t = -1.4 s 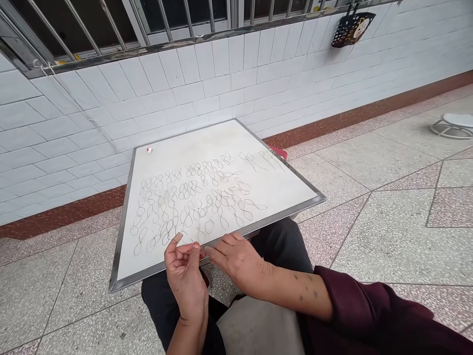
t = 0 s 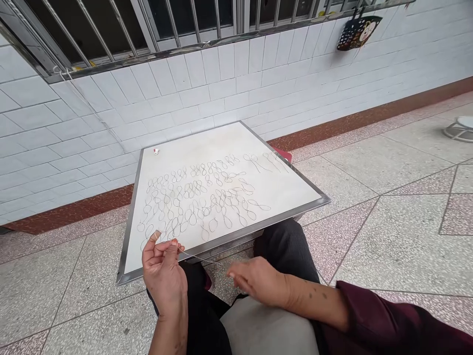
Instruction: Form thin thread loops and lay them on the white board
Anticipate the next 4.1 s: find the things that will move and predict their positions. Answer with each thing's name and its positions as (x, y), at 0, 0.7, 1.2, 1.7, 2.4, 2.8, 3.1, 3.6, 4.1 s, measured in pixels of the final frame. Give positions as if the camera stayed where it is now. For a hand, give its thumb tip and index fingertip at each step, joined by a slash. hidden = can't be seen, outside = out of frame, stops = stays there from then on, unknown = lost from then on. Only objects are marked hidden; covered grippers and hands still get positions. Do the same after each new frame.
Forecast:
thin pale thread: (203, 260) (207, 256) (211, 259) (219, 258) (221, 250) (221, 249) (220, 249) (223, 253) (223, 252)
left hand: (178, 239)/(161, 233) (206, 244)/(189, 231) (207, 247)/(191, 229) (222, 254)/(208, 232) (219, 249)/(206, 232) (218, 247)/(207, 237) (219, 249)/(208, 241) stops
right hand: (231, 267)/(230, 273) (206, 261)/(209, 264) (212, 267)/(215, 266) (220, 262)/(217, 254) (218, 244)/(221, 246) (217, 247)/(220, 244) (217, 248)/(220, 245) (224, 255)/(223, 249) (220, 253)/(217, 249)

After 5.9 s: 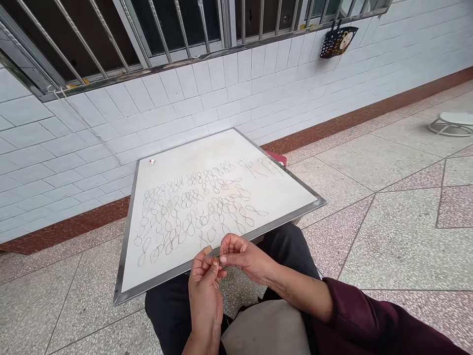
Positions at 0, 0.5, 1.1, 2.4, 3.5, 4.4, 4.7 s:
thin pale thread: (219, 259) (215, 259) (218, 255) (212, 261) (213, 259) (210, 262) (208, 260)
left hand: (218, 258)/(209, 251) (216, 256)/(206, 249) (217, 253)/(210, 243) (206, 250)/(198, 244) (211, 250)/(201, 241) (204, 250)/(190, 238) (201, 247)/(184, 236)
right hand: (220, 258)/(223, 252) (215, 261)/(219, 258) (218, 257)/(218, 252) (213, 274)/(216, 264) (216, 270)/(216, 266) (215, 269)/(217, 275) (216, 270)/(218, 274)

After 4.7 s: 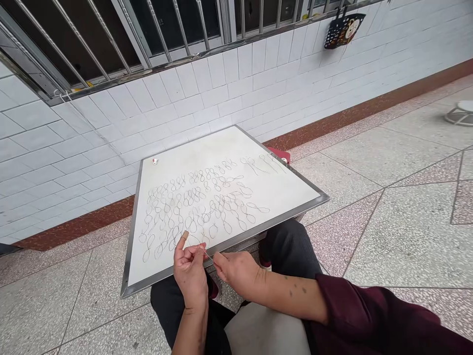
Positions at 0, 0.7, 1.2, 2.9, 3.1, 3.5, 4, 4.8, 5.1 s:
thin pale thread: (209, 255) (203, 277) (225, 281) hidden hidden (230, 231) (229, 234) (223, 247) (226, 246)
left hand: (201, 243)/(186, 232) (180, 246)/(164, 238) (216, 250)/(203, 232) unknown
right hand: (217, 265)/(219, 269) (229, 301)/(230, 299) (217, 259)/(217, 255) (263, 177)/(266, 177) (246, 200)/(249, 195) (231, 232)/(235, 226) (233, 230)/(237, 228) (224, 256)/(228, 255) (226, 255)/(229, 257)

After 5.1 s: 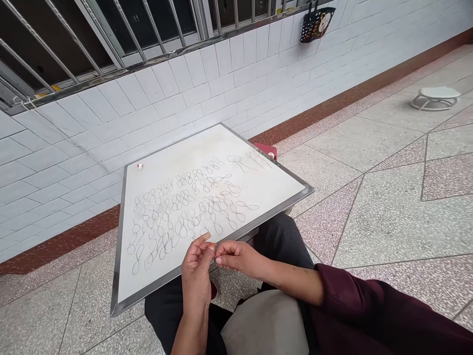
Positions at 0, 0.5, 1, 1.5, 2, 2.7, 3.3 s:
thin pale thread: (214, 252) (214, 254) (209, 258) (209, 262) (219, 254) (217, 252) (222, 250)
left hand: (213, 243)/(207, 236) (212, 244)/(205, 234) (207, 245)/(196, 235) (208, 246)/(194, 235) (219, 253)/(204, 235) (215, 251)/(204, 241) (224, 254)/(213, 240)
right hand: (215, 261)/(219, 262) (215, 264)/(218, 263) (212, 274)/(211, 268) (211, 274)/(211, 271) (216, 250)/(220, 253) (216, 248)/(220, 250) (219, 242)/(224, 245)

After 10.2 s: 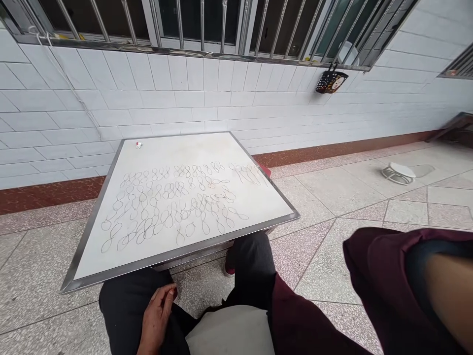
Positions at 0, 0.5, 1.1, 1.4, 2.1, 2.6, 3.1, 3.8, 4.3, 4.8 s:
thin pale thread: (241, 215) (241, 215) (241, 211) (244, 212) (232, 229) (230, 239) (226, 243) (219, 245) (226, 251) (229, 249)
left hand: (175, 291)/(177, 287) (182, 268)/(187, 272) (200, 271)/(201, 274) unknown

